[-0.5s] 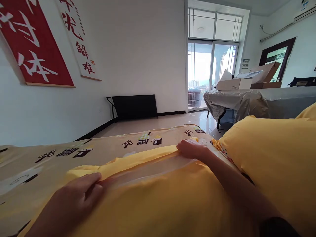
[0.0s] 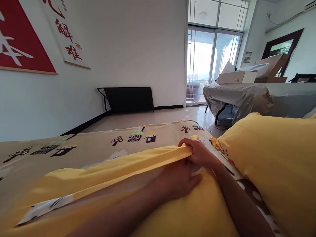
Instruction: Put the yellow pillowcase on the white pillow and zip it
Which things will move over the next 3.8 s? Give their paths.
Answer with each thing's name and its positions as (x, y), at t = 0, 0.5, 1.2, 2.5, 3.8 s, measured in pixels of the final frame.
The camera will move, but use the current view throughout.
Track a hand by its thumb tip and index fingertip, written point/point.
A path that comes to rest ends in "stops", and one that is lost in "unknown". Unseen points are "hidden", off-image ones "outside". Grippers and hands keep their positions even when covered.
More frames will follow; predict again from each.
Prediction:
yellow pillowcase: (143, 188) (147, 182) (150, 183) (151, 183) (154, 181)
white pillow: (126, 186) (134, 181) (133, 185) (134, 184) (138, 179)
left hand: (200, 178)/(196, 161) (199, 182)/(195, 179) (198, 165)/(200, 162) (189, 150)/(192, 146) (197, 159)/(204, 159)
right hand: (189, 155)/(180, 148) (196, 147)/(188, 142) (197, 147)/(187, 139) (195, 147)/(188, 136) (196, 145)/(189, 142)

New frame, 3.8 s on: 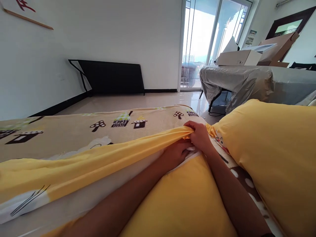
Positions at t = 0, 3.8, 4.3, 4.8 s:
yellow pillowcase: (138, 178) (133, 185) stops
white pillow: (111, 182) hidden hidden (108, 188)
right hand: (191, 135)/(183, 131) (188, 139)/(179, 136) (186, 139)/(178, 136) (186, 138)/(181, 138)

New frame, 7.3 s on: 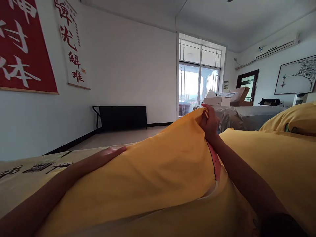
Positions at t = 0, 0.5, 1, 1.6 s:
yellow pillowcase: (151, 181) (107, 175) (109, 181) (124, 169)
white pillow: (163, 210) (95, 219) (109, 208) hidden
right hand: (203, 112)/(201, 106) (192, 113)/(194, 119) (183, 130)/(182, 130) (188, 126)/(186, 132)

